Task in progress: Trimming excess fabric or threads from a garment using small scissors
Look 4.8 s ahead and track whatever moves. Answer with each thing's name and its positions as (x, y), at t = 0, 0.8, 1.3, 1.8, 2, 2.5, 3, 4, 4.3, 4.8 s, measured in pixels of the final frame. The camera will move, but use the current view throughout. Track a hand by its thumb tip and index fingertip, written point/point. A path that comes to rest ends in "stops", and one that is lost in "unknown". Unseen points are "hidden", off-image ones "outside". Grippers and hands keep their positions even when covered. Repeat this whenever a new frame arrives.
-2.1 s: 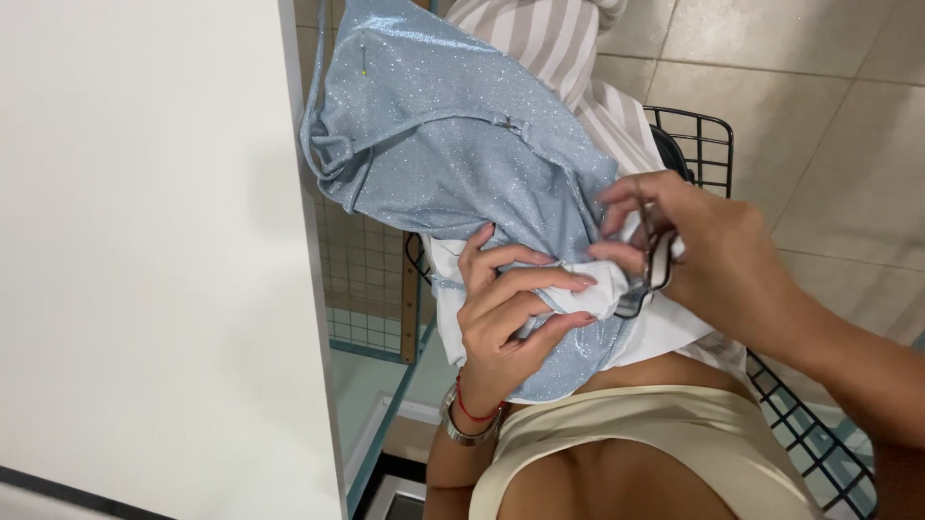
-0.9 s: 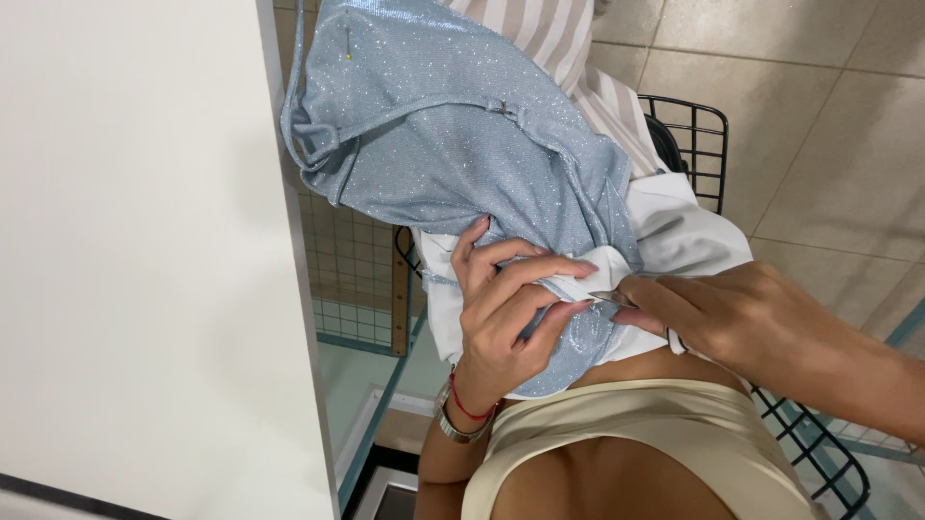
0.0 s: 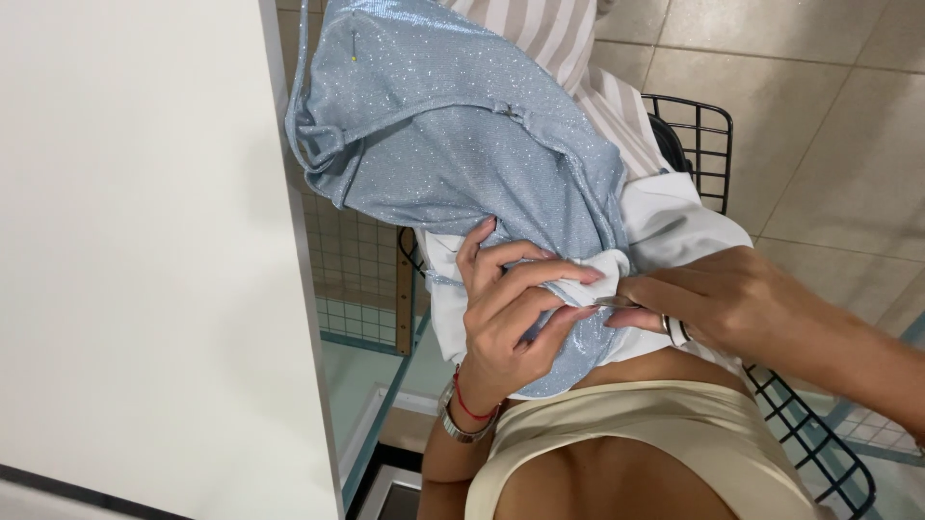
small metal scissors: (643, 313) (646, 318) (647, 318) (645, 318) (646, 318) (664, 339) (647, 319) stops
right hand: (615, 315)/(638, 307) (618, 325)/(643, 307) (613, 327)/(639, 309) (614, 329)/(639, 310) (614, 331)/(648, 320) (629, 388)/(632, 350) (616, 315)/(643, 304) (621, 337)/(640, 309) (619, 326)/(650, 313) (624, 323)/(649, 312)

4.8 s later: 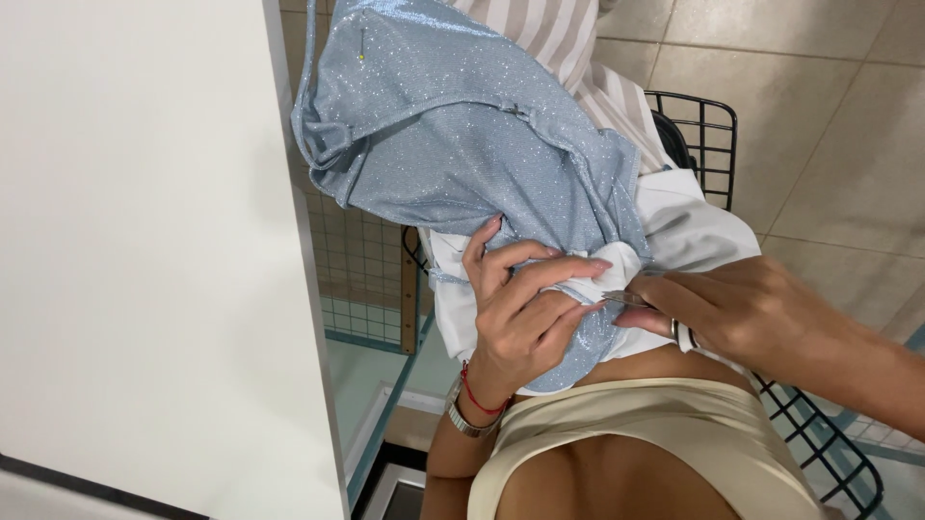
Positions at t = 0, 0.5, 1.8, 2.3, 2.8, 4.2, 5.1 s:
right hand: (624, 318)/(648, 307) (671, 295)/(638, 302) (658, 304)/(644, 304) (637, 322)/(650, 309) (633, 324)/(639, 302) (635, 323)/(652, 304) (635, 357)/(647, 320)

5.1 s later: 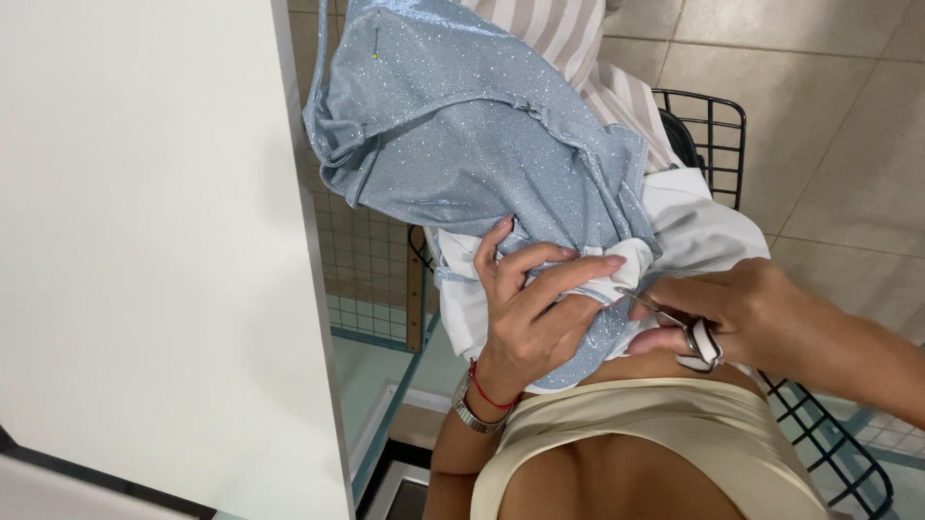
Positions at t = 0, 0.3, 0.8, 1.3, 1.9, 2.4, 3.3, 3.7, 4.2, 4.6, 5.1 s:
small metal scissors: (671, 319) (665, 311) (666, 313) (668, 313) (673, 312) (672, 311) (676, 313) (676, 314) (675, 315) (673, 313) (697, 332)
left hand: (582, 282)/(586, 315) (583, 284)/(591, 311) (597, 288)/(586, 312) (643, 306)/(590, 313) (587, 282)/(591, 312) (586, 284)/(592, 312) (586, 289)/(587, 321) (590, 289)/(588, 319) stops
right hand: (640, 355)/(652, 318) (636, 329)/(653, 304) (642, 334)/(655, 301) (650, 331)/(655, 301) (650, 340)/(653, 304) (697, 309)/(656, 297) (655, 334)/(662, 308) (651, 334)/(660, 306) (655, 337)/(663, 309) (647, 328)/(663, 307) (657, 384)/(663, 357)

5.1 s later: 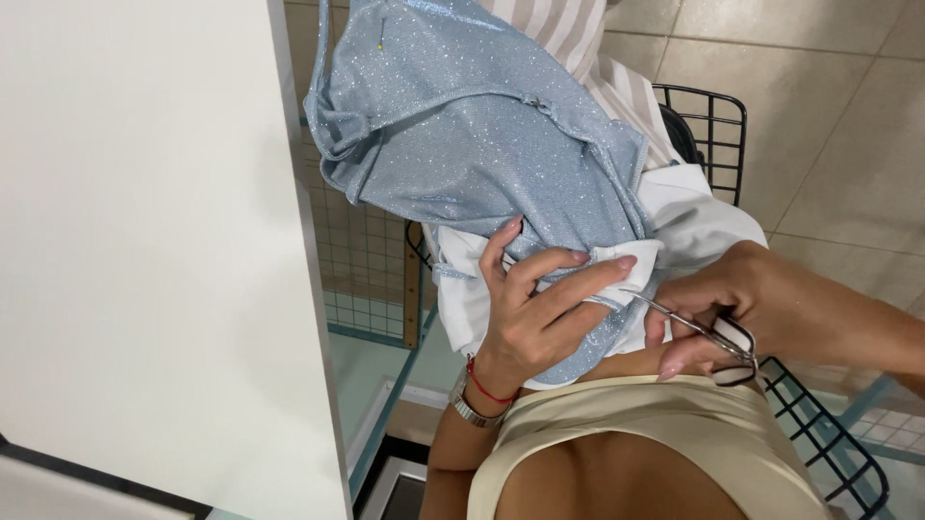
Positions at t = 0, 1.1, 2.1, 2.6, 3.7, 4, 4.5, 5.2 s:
small metal scissors: (698, 329) (679, 307) (679, 309) (686, 317) (662, 278) (676, 272) (661, 356) hidden
left hand: (596, 287)/(591, 319) (606, 286)/(595, 311) (604, 284)/(594, 314) (598, 289)/(588, 316) (592, 303)/(576, 343) (583, 304)/(573, 345) (564, 300)/(552, 336) (520, 270)/(534, 247)
right hand: (658, 381)/(663, 355) (667, 317)/(677, 299) (673, 317)/(668, 299) (666, 346)/(659, 306) (608, 294)/(613, 290) (613, 271)/(622, 270) (590, 322)/(665, 372) (735, 411)/(752, 413)

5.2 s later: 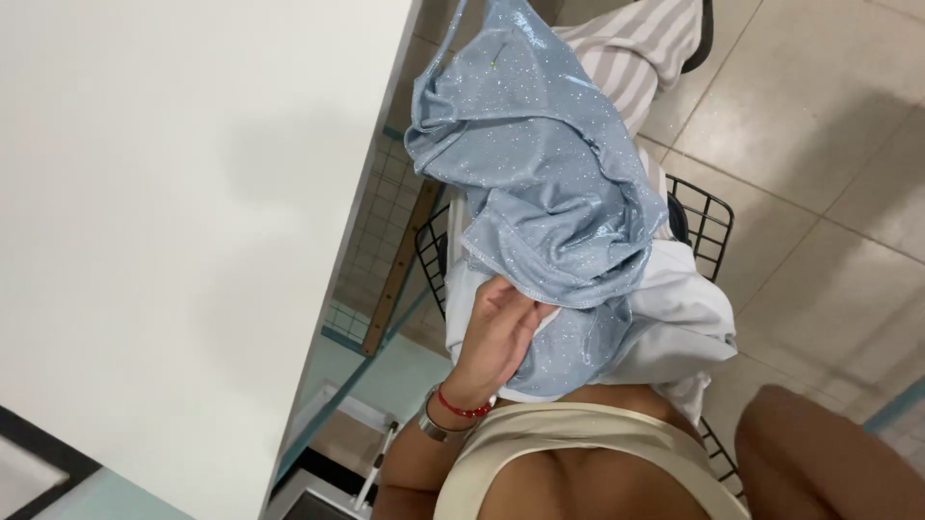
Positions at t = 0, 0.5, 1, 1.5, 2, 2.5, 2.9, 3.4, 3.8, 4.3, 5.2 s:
light blue glittery garment with white lining: (556, 217) (546, 227) (558, 231) (572, 250) (586, 258) (594, 264) (578, 267) (574, 255) (575, 260) (570, 256) (552, 244)
small metal scissors: hidden hidden (730, 280) (691, 239) (668, 244) (749, 242) (710, 256) (691, 247) (674, 228) (782, 238) (624, 327)
left hand: (533, 290)/(548, 273) (491, 276)/(518, 246) (465, 268)/(478, 248) (489, 297)/(526, 260) (619, 199)/(603, 193) (583, 229)/(581, 222) (561, 217)/(560, 216) (608, 262)/(593, 230) (574, 246)/(569, 272) (589, 246)/(551, 280) (572, 244)/(550, 290)
right hand: (697, 443)/(713, 442) (821, 406)/(847, 398) (680, 275)/(682, 255) (624, 235)/(658, 191) (618, 267)/(628, 212) (709, 273)/(708, 240) (666, 276)/(655, 249) (627, 240)/(646, 226) (611, 222)/(627, 207) (696, 256)/(714, 176) (594, 370)/(582, 312)

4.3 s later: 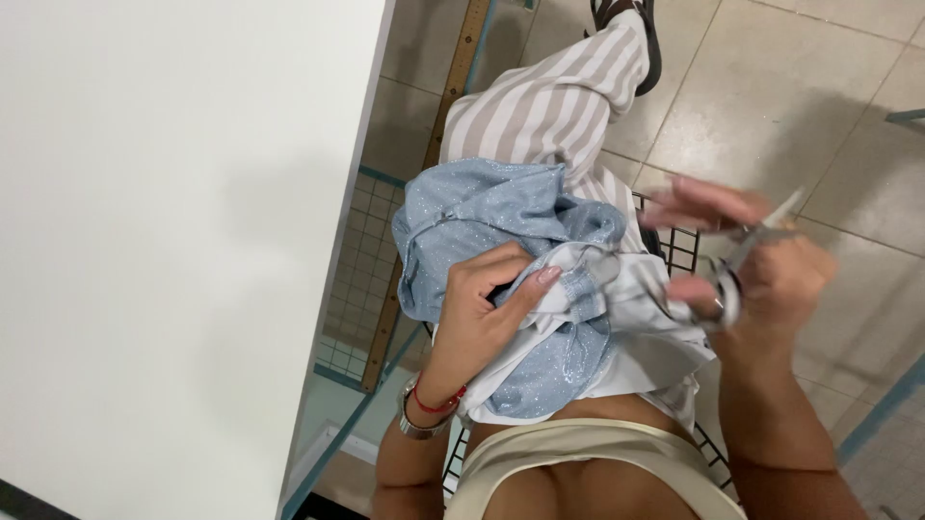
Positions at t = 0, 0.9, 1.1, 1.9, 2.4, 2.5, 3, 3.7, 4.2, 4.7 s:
light blue glittery garment with white lining: (538, 282) (521, 270) (521, 270) (528, 273) (533, 265) (534, 264) (545, 277) (546, 280) (544, 284) (543, 291)
small metal scissors: (730, 263) (593, 348) (593, 345) (623, 315) (631, 308) (632, 304) (625, 308) (571, 321) (584, 331) (623, 260)
left hand: (555, 272)/(521, 305) (539, 270)/(521, 315) (540, 270)/(520, 313) (547, 267)/(535, 267) (600, 268)/(604, 260) (596, 271)/(601, 263) (549, 257)/(551, 253) (533, 260)/(533, 257) (494, 270)/(492, 265) (550, 310)/(505, 274)
right hand: (654, 281)/(668, 204) (566, 392)/(554, 334) (564, 388)/(554, 333) (599, 360)/(590, 303) (609, 350)/(601, 298) (613, 345)/(604, 297) (598, 341)/(592, 301) (558, 350)/(541, 323) (562, 361)/(551, 328) (583, 250)/(587, 211)

